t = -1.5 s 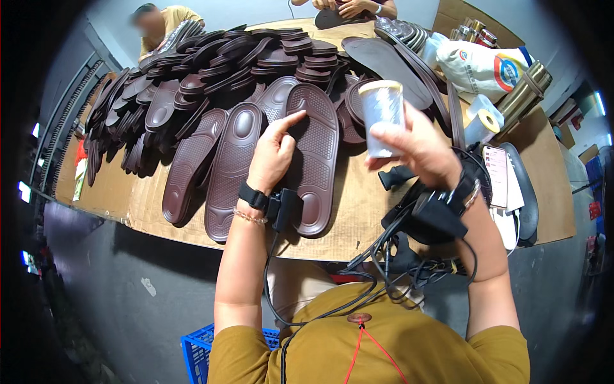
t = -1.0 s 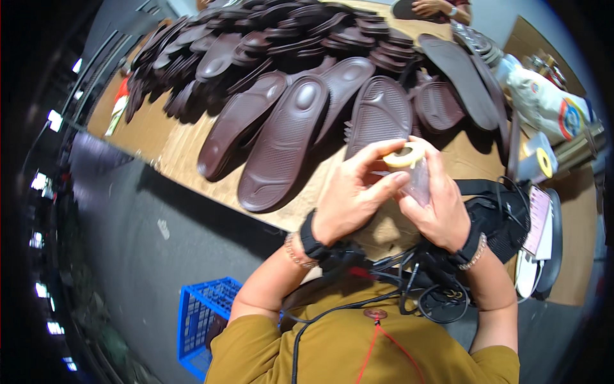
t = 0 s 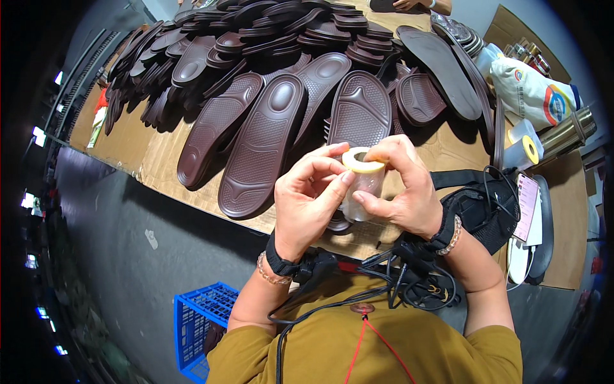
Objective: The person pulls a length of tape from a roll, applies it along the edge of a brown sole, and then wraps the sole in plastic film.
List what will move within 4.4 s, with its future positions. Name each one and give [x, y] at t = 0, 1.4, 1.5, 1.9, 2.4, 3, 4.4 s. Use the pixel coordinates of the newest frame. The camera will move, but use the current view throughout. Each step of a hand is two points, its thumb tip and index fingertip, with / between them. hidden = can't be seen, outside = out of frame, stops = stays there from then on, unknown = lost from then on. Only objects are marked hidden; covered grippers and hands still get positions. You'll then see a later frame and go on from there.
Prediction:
roll of clear film with yellow tape edge: [363, 182] [400, 222] [400, 222] [420, 208] [410, 222] [415, 221] [418, 211]
left hand: [350, 178]/[347, 170] [369, 188]/[367, 163] [383, 202]/[372, 161] [359, 179]/[352, 151] [396, 199]/[397, 186] [390, 195]/[392, 199] [395, 224]/[384, 172]
right hand: [360, 193]/[366, 156] [407, 198]/[387, 171] [410, 197]/[386, 173] [432, 165]/[402, 164] [423, 186]/[398, 164] [429, 176]/[402, 161] [406, 190]/[401, 172]

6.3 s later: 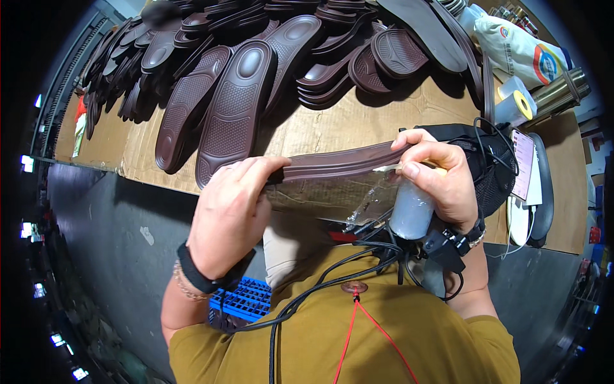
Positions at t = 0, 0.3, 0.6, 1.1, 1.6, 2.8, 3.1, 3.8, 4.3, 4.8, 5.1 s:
roll of clear film with yellow tape edge: [414, 202] [412, 195] [414, 189] [455, 190] [417, 176] [396, 178] [387, 179] [379, 174] [374, 176] stops
brown shoe sole: [312, 167] [322, 164] [318, 157] [293, 151] [316, 170] [289, 152] [275, 153] [277, 161] stops
left hand: [256, 193]/[284, 162] [320, 178]/[332, 150] [320, 168]/[329, 145] [262, 152]/[249, 139] [282, 199]/[281, 196] [299, 152]/[313, 127] [283, 155]/[293, 129] [313, 162]/[311, 134] [317, 163]/[319, 135] [308, 172]/[316, 156] [307, 169]/[316, 159]
right hand: [401, 170]/[396, 168] [401, 156]/[396, 160] [410, 151]/[404, 153] [475, 155]/[460, 153] [393, 146]/[390, 152] [372, 151]/[374, 148] [359, 156]/[364, 153] [346, 148]/[352, 145] [344, 154]/[349, 148] [344, 164]/[349, 157] [346, 164]/[351, 157]

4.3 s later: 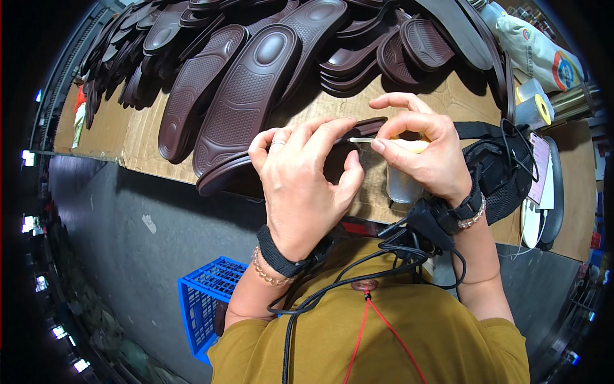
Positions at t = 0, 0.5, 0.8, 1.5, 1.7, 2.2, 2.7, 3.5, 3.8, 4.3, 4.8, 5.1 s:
roll of clear film with yellow tape edge: [406, 173] [407, 170] [408, 171] [416, 159] [418, 159] [417, 161] [416, 160] [414, 163] [412, 162] [408, 164] stops
left hand: [346, 156]/[350, 126] [336, 166]/[345, 149] [337, 162]/[346, 152] [353, 165]/[344, 156] [351, 161]/[345, 154] [348, 167]/[347, 150] [350, 167]/[345, 155] [348, 145]/[338, 143] stops
right hand: [375, 148]/[380, 141] [375, 158]/[381, 151] [378, 159]/[383, 152] [382, 152]/[387, 140] [385, 149]/[391, 136] [385, 150]/[389, 140] [384, 150]/[388, 141] [383, 137]/[393, 131] [383, 137]/[391, 131] [381, 137]/[388, 131] stops

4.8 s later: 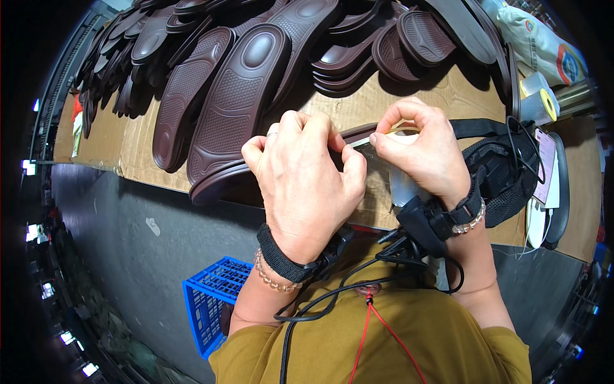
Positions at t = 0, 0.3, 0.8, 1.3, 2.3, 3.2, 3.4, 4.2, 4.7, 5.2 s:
roll of clear film with yellow tape edge: [405, 170] [404, 171] [406, 170] [405, 169] [410, 164] [416, 165] [415, 166] [450, 156] [468, 177] [489, 137]
brown shoe sole: [290, 157] [291, 157] [294, 157] [292, 155] [294, 155] [295, 156] [294, 157] [318, 156] [364, 160] [366, 139]
left hand: [342, 149]/[328, 147] [341, 149]/[328, 147] [341, 154]/[325, 136] [340, 141]/[329, 132] [336, 141]/[328, 134] [338, 145]/[328, 137] [337, 145]/[328, 138] [353, 160]/[346, 126] [393, 187]/[386, 85] [398, 181]/[387, 74]
right hand: [377, 141]/[383, 134] [374, 140]/[386, 133] [373, 141]/[383, 134] [373, 139]/[384, 134] [378, 133]/[384, 123] [385, 137]/[391, 135] [383, 139]/[390, 138] [416, 133]/[405, 100] [430, 174]/[411, 103] [439, 124]/[460, 69]

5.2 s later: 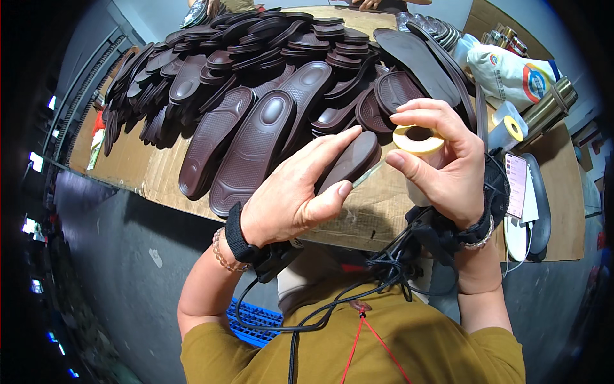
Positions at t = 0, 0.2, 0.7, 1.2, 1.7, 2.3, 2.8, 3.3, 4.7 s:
roll of clear film with yellow tape edge: [421, 159] [420, 157] [418, 168] [427, 177] [447, 151] [399, 194] [392, 205] [366, 211] [341, 219]
brown shoe sole: [341, 171] [340, 169] [348, 172] [357, 168] [356, 179] [321, 210] [303, 232] [298, 233] [287, 217]
left hand: [357, 191]/[357, 130] [357, 189]/[354, 127] [359, 220]/[359, 125] [392, 200]/[373, 119] [379, 216]/[371, 128] [348, 256]/[346, 175] [339, 272]/[324, 210] [330, 280]/[320, 220] [300, 274]/[295, 216]
right hand: [386, 157]/[396, 119] [384, 151]/[395, 118] [381, 166]/[385, 125] [395, 174]/[417, 99] [409, 160]/[433, 108] [364, 212]/[377, 156] [355, 238]/[369, 161] [343, 231]/[347, 177] [325, 234]/[329, 189]

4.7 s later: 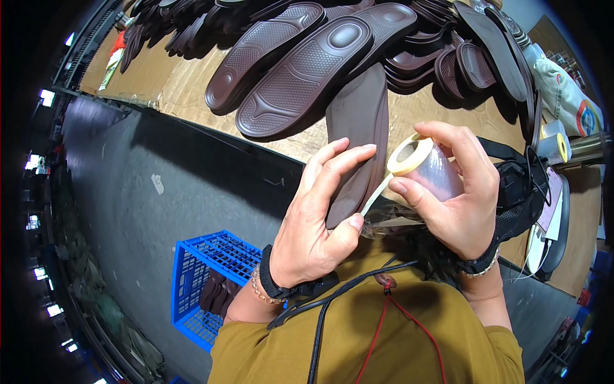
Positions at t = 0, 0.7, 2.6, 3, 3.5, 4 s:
roll of clear film with yellow tape edge: [425, 168] [397, 171] [409, 168] [403, 167] [415, 145] [408, 144]
left hand: [355, 224]/[367, 151] [344, 212]/[333, 144] [367, 209]/[336, 147] [358, 191]/[334, 134] [356, 185]/[334, 132] [357, 186]/[333, 131]
right hand: [397, 181]/[421, 130] [380, 180]/[396, 129] [390, 177]/[408, 136] [383, 177]/[402, 135] [394, 159]/[403, 117] [392, 157]/[398, 111]

